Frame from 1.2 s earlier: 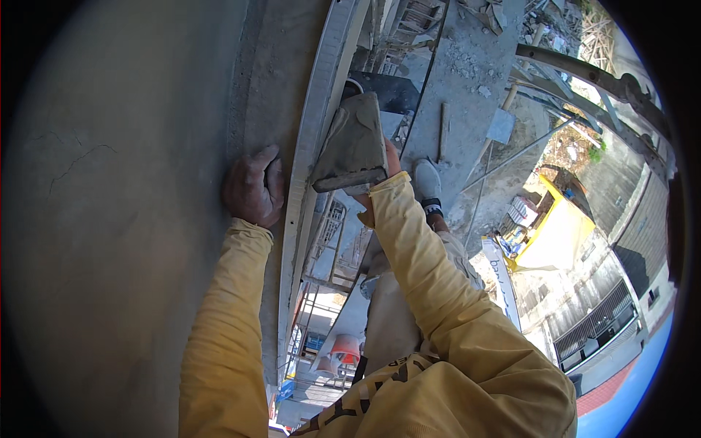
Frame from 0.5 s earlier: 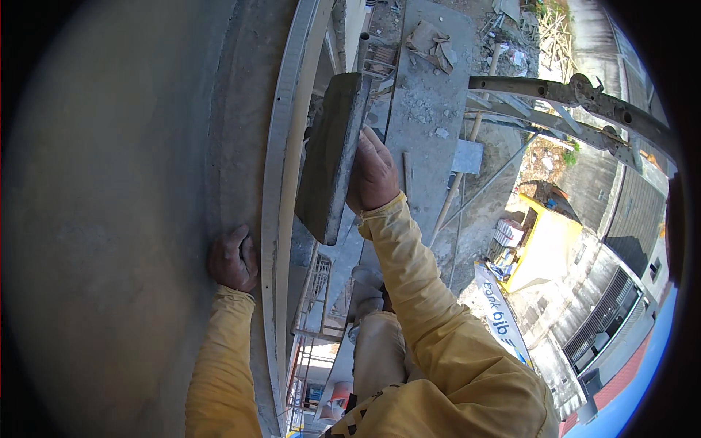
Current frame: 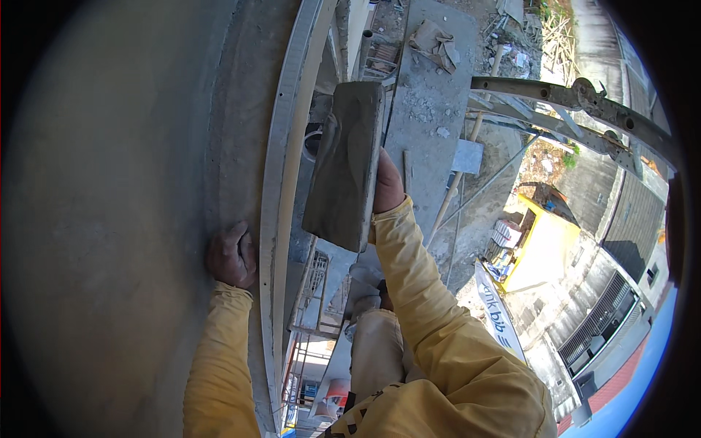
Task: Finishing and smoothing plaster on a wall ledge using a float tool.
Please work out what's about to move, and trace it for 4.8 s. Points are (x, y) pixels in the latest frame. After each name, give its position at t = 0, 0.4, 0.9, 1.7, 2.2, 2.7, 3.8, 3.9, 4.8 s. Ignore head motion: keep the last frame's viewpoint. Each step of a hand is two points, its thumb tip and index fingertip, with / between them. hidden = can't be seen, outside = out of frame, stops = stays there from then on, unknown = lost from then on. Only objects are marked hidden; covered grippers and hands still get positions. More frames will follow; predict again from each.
rectangular plastering float: (345, 164) (383, 183) (372, 199) (285, 288) (307, 308) (286, 277) (311, 201) (322, 217) (329, 81)
left hand: (244, 233)/(242, 223) (245, 233)/(242, 223) (245, 235)/(241, 226) (237, 218)/(233, 209) (236, 217)/(231, 206) (238, 221)/(232, 211) (241, 233)/(237, 224) (240, 234)/(235, 224) (242, 228)/(238, 219)
right hand: (364, 152)/(346, 138) (380, 164)/(355, 157) (376, 172)/(344, 167) (290, 282)/(290, 272) (305, 316)/(311, 300) (293, 287)/(298, 273) (313, 201)/(328, 189) (319, 226)/(333, 210) (322, 82)/(346, 67)

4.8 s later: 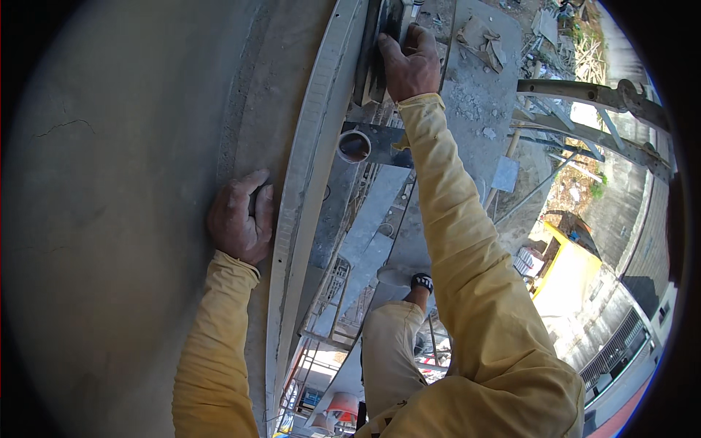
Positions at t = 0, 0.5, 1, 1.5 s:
rectangular plastering float: (386, 42) (347, 121) (330, 219) (385, 4)
left hand: (265, 188)/(261, 174) (262, 197)/(259, 183) (254, 216)/(251, 201) (254, 195)/(248, 182)
right hand: (379, 38)/(404, 32) (353, 105)/(362, 101) (335, 236)/(346, 204) (384, 2)/outside

